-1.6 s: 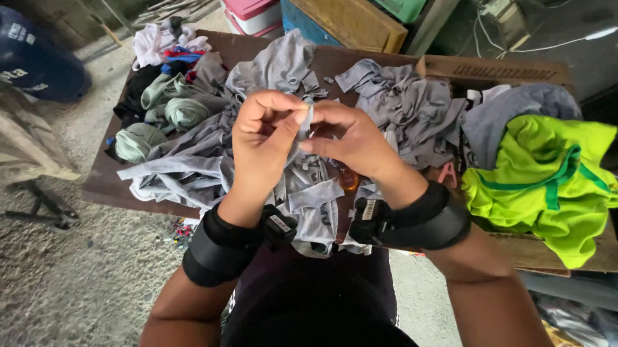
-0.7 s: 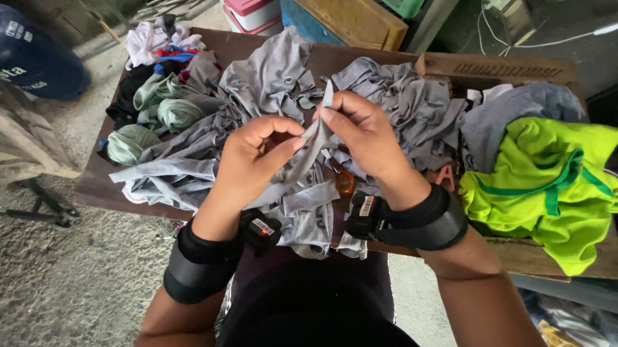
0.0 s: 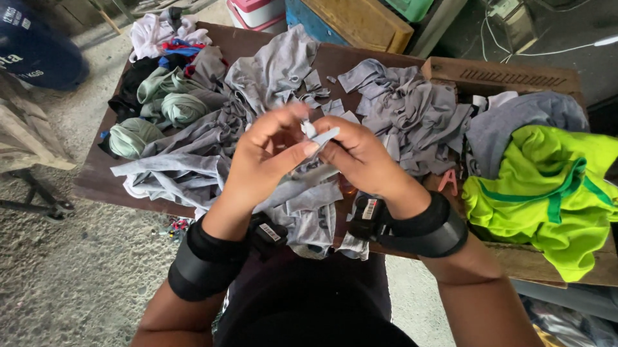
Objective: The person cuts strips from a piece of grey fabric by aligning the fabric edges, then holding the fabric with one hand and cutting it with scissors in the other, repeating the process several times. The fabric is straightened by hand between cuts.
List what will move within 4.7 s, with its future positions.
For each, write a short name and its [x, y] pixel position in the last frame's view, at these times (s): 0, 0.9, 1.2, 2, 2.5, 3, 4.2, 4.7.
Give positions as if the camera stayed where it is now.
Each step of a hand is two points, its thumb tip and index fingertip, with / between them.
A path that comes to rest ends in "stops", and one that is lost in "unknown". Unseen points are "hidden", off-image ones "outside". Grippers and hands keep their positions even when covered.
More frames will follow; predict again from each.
grey fabric strip: [317, 139] [326, 152] [327, 150] [310, 127] [304, 125] [304, 142] [310, 131] [307, 136]
left hand: [312, 149]/[308, 119] [310, 159]/[307, 153] [306, 165]/[313, 156] [299, 126]/[290, 123] [298, 115]/[288, 112] [296, 143]/[295, 139] [303, 129]/[301, 118] [285, 116]/[290, 109]
right hand: [318, 147]/[313, 140] [329, 129]/[333, 140] [326, 130]/[321, 137] [316, 140]/[322, 128] [301, 156]/[306, 145] [311, 152]/[312, 144] [314, 153]/[309, 149] [313, 164]/[305, 163]

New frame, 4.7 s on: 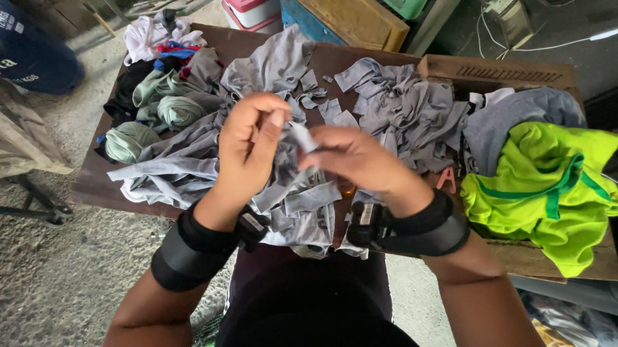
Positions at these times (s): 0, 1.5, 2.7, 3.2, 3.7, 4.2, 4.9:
grey fabric strip: [302, 137] [310, 142] [309, 133] [304, 149] [317, 135] [317, 149] [316, 146]
left hand: [279, 118]/[284, 110] [304, 149]/[303, 141] [298, 133]/[289, 129] [306, 157]/[300, 151] [325, 163]/[326, 155] [318, 152]/[320, 140] [308, 158]/[308, 146]
right hand: [309, 164]/[301, 164] [321, 142]/[325, 137] [314, 145]/[320, 137] [312, 152]/[317, 147] [327, 149]/[321, 142] [315, 167]/[317, 151] [321, 150]/[325, 146]

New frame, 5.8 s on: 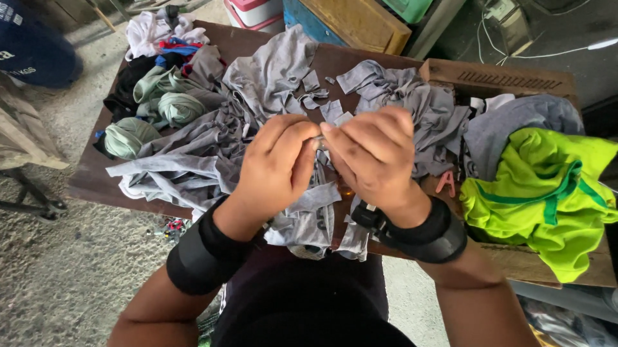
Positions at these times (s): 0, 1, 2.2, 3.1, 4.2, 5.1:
grey fabric strip: [319, 141] [333, 148] [321, 147] [322, 165] [289, 157] [260, 152]
orange-handled scissors: [346, 180] [346, 180] [346, 180] [346, 180] [346, 180] [332, 132]
left hand: [315, 139]/[314, 129] [324, 146]/[328, 130] [298, 130]/[298, 130] [305, 176]/[282, 176] [272, 175]/[273, 164] [253, 173]/[250, 166]
right hand: [326, 138]/[325, 128] [343, 155]/[339, 144] [341, 155]/[348, 155] [335, 171]/[347, 155] [298, 140]/[311, 136] [372, 131]/[380, 126]

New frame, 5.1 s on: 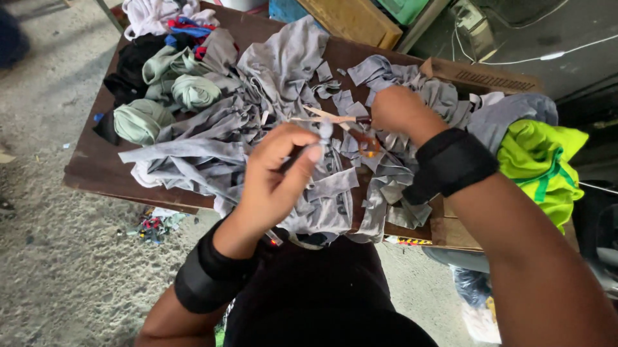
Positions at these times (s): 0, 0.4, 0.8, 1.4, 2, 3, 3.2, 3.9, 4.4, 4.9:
grey fabric strip: [324, 133] [321, 111] [342, 105] [317, 112] [303, 93] [298, 116] [298, 122] [309, 130] [366, 138] [369, 137]
orange-handled scissors: [348, 123] [352, 54] [383, 76] [375, 81] [385, 110] [366, 134] [369, 140] [368, 139] [427, 97] [430, 86]
left hand: [316, 154]/[314, 147] [314, 131]/[313, 127] [335, 121]/[330, 116] [318, 113]/[317, 115] [300, 107]/[299, 106] [300, 121]/[286, 75] [297, 126]/[303, 114] [310, 129]/[315, 121] [361, 142]/[346, 152] [369, 142]/[370, 131]
right hand: [382, 124]/[388, 120] [387, 65]/[382, 63] [392, 87]/[370, 83] [389, 101]/[366, 93] [382, 151]/[384, 115] [381, 171]/[380, 158] [386, 179]/[380, 163] [370, 179]/[373, 163] [375, 147]/[384, 118] [370, 141]/[382, 123]

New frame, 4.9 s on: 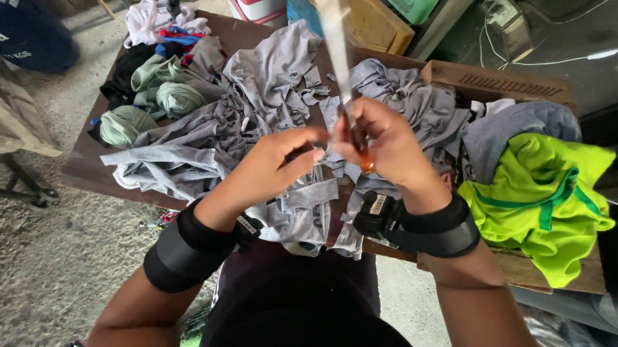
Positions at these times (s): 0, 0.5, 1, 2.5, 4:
grey fabric strip: [326, 148] [333, 154] [280, 136] [258, 145] [271, 154]
orange-handled scissors: [347, 101] [372, 85] [348, 107] [332, 154] [320, 160]
left hand: [321, 155]/[327, 143] [323, 159]/[344, 148] [281, 141]/[283, 119] [258, 160]/[262, 124] [268, 173]/[278, 142]
right hand: [331, 153]/[343, 134] [340, 132]/[352, 114] [365, 155]/[368, 124] [369, 185]/[364, 158] [355, 200]/[349, 160]

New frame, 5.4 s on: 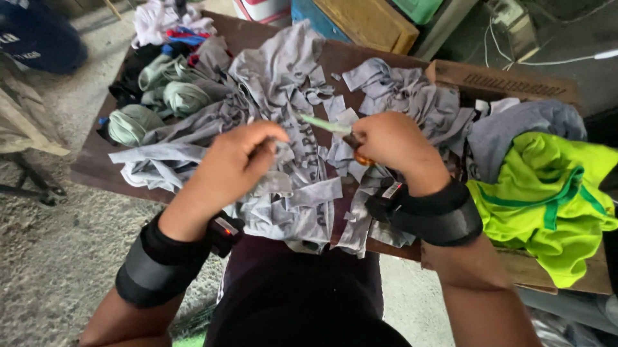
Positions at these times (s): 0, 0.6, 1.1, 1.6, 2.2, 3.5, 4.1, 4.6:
grey fabric strip: [280, 150] [302, 123] [225, 74] [312, 127] [287, 138] [272, 97] [283, 104] [225, 95]
orange-handled scissors: [346, 133] [278, 186] stops
left hand: [273, 149]/[282, 139] [274, 129]/[300, 98] [16, 94]/[53, 91] [255, 133]/[236, 78] [220, 156]/[217, 138] [143, 102]/[144, 97] [247, 103]/[243, 112] [89, 80]/[98, 91]
right hand: [362, 146]/[367, 138] [329, 172]/[299, 109] [409, 127]/[401, 119] [355, 123]/[346, 112] [375, 148]/[366, 136] [405, 86]/[408, 80] [341, 134]/[329, 114] [380, 124]/[367, 110]

